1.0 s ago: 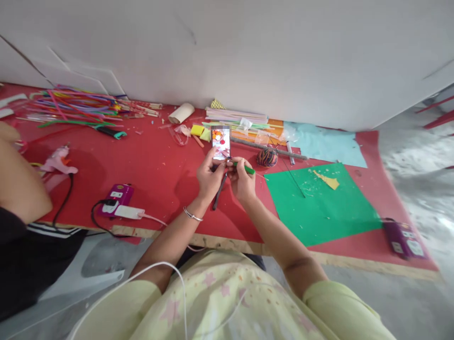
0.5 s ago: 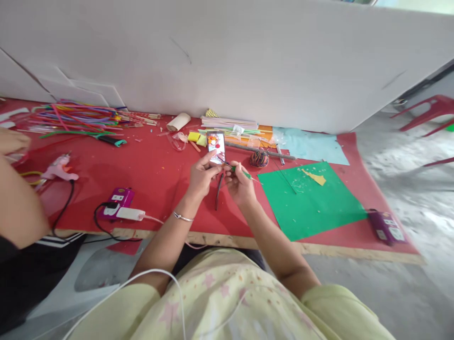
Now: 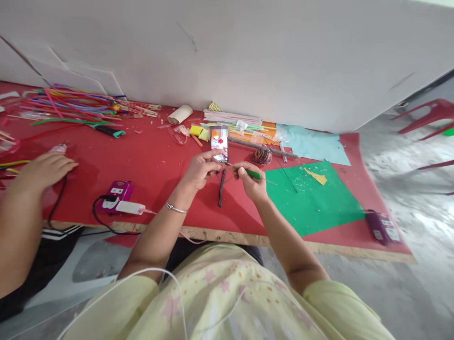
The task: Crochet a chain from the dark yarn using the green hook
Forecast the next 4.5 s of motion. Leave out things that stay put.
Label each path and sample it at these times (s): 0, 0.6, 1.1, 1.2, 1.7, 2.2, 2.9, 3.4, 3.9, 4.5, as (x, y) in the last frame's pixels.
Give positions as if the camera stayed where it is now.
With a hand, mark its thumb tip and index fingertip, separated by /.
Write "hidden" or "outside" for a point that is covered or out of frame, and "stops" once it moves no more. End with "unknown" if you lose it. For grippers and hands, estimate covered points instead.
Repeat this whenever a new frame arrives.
green crochet hook: (250, 174) (260, 177) (256, 173) (255, 171) (252, 170) (251, 170) (250, 171) stops
left hand: (223, 168)/(225, 153) (224, 169)/(226, 155) (226, 169)/(225, 162) stops
right hand: (239, 170)/(234, 167) (249, 174)/(243, 171) (245, 168)/(239, 167) (244, 166)/(239, 165) (242, 164)/(236, 164) (240, 165)/(234, 166) stops

